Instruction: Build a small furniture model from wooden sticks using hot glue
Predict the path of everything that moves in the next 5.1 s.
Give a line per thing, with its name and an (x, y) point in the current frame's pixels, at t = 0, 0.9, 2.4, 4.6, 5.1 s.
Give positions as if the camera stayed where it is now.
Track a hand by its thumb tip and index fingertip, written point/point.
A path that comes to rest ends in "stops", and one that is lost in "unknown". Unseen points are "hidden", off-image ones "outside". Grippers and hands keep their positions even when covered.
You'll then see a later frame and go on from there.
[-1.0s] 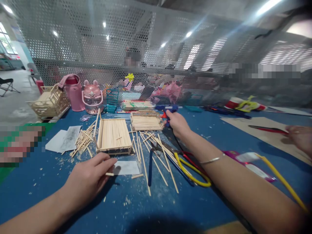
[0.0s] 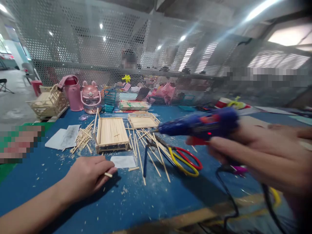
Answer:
blue hot glue gun: (205, 128) (154, 124) (143, 137) (146, 130) (145, 115)
long wooden stick: (108, 175) (76, 139) (81, 139) hidden (111, 168)
left hand: (111, 170)/(113, 170) (85, 140)/(89, 137) (88, 138)/(92, 139) unknown
right hand: (198, 137)/(186, 135) (157, 127)/(154, 130) (145, 137)/(136, 147) (143, 132)/(140, 140) (148, 118)/(148, 115)

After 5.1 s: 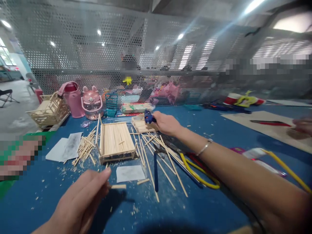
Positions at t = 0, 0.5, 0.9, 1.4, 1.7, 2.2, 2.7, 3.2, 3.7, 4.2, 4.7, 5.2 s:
long wooden stick: (116, 187) (123, 178) (130, 169) (115, 150) (117, 148) (116, 148) (126, 148) (126, 147) (124, 147) (125, 147) (108, 148) (99, 148)
left hand: (99, 191)/(112, 169) (110, 185)/(118, 169) (116, 178)/(126, 162) (88, 146)/(90, 142) (94, 151)/(96, 146) (96, 154)/(96, 148) (120, 154)/(127, 148) (119, 153)/(126, 148) (118, 154)/(124, 149) (118, 155)/(124, 147) (87, 151)/(89, 145) (94, 155)/(93, 153)
right hand: (153, 122)/(153, 118) (141, 177)/(134, 174) (143, 167)/(140, 169) (138, 147)/(137, 150) (140, 147)/(139, 150) (137, 146)/(137, 149) (135, 147)/(136, 148) (142, 149)/(138, 143) (132, 154)/(132, 153) (132, 154)/(132, 154) (129, 150)/(127, 149) (101, 151)/(102, 152)

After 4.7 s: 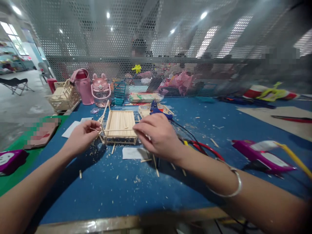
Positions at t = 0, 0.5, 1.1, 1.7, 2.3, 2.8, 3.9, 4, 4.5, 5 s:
long wooden stick: (117, 130) (109, 130) (109, 129) (122, 129) (122, 129) (122, 129) (117, 128) stops
left hand: (100, 131)/(100, 127) (105, 134)/(104, 133) (104, 134)/(105, 133) (108, 141)/(103, 137) (104, 136)/(101, 130) (115, 139)/(111, 131) (110, 131)/(109, 131) stops
right hand: (137, 131)/(135, 130) (112, 131)/(112, 133) (113, 129)/(112, 132) (153, 116)/(146, 112) (149, 132)/(142, 124) (149, 138)/(145, 138) (123, 131)/(120, 127) (121, 131)/(119, 127) (119, 129)/(118, 130) (118, 129)/(117, 131)

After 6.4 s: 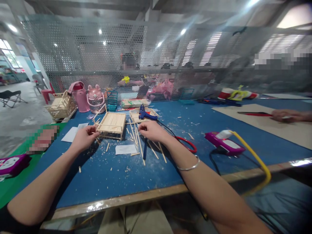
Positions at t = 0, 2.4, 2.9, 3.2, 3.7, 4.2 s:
wooden stick furniture model with corner posts: (112, 124) (107, 122) (108, 129) (108, 133) (106, 132) (110, 129)
long wooden stick: (110, 125) (87, 120) (91, 122) (93, 123) stops
short wooden stick piece: (121, 130) (121, 130) (121, 130) (124, 128) (129, 125) (134, 122)
left hand: (101, 133)/(100, 130) (94, 127)/(96, 124) unknown
right hand: (142, 131)/(138, 133) (133, 129)/(131, 127) (114, 112)/(114, 114) (98, 133)/(101, 131) (107, 123)/(106, 126) (135, 122)/(132, 120)

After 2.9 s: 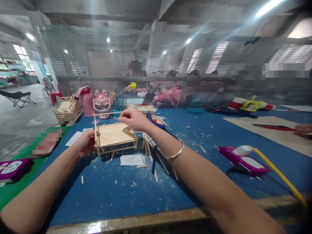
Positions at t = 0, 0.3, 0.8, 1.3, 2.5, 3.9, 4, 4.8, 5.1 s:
short wooden stick piece: (104, 137) (113, 136) (127, 133) (141, 131) (132, 145) (132, 141) (132, 141) (132, 153) (135, 159)
right hand: (121, 119)/(120, 121) (102, 140)/(105, 139) (113, 131)/(112, 133) (143, 131)/(139, 129) (138, 142)/(137, 143) (136, 140)/(134, 141) (135, 141)/(133, 141) (142, 151)/(140, 150) (139, 159)/(138, 161)

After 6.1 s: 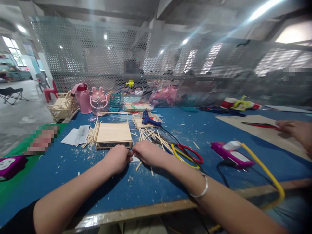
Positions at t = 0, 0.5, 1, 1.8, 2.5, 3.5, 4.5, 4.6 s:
right hand: (136, 155)/(136, 158) (138, 155)/(137, 158) (138, 155)/(137, 158) (139, 155)/(138, 159) (138, 155)/(138, 159) (140, 158)/(138, 159) (136, 153)/(136, 157) (134, 148)/(135, 153)

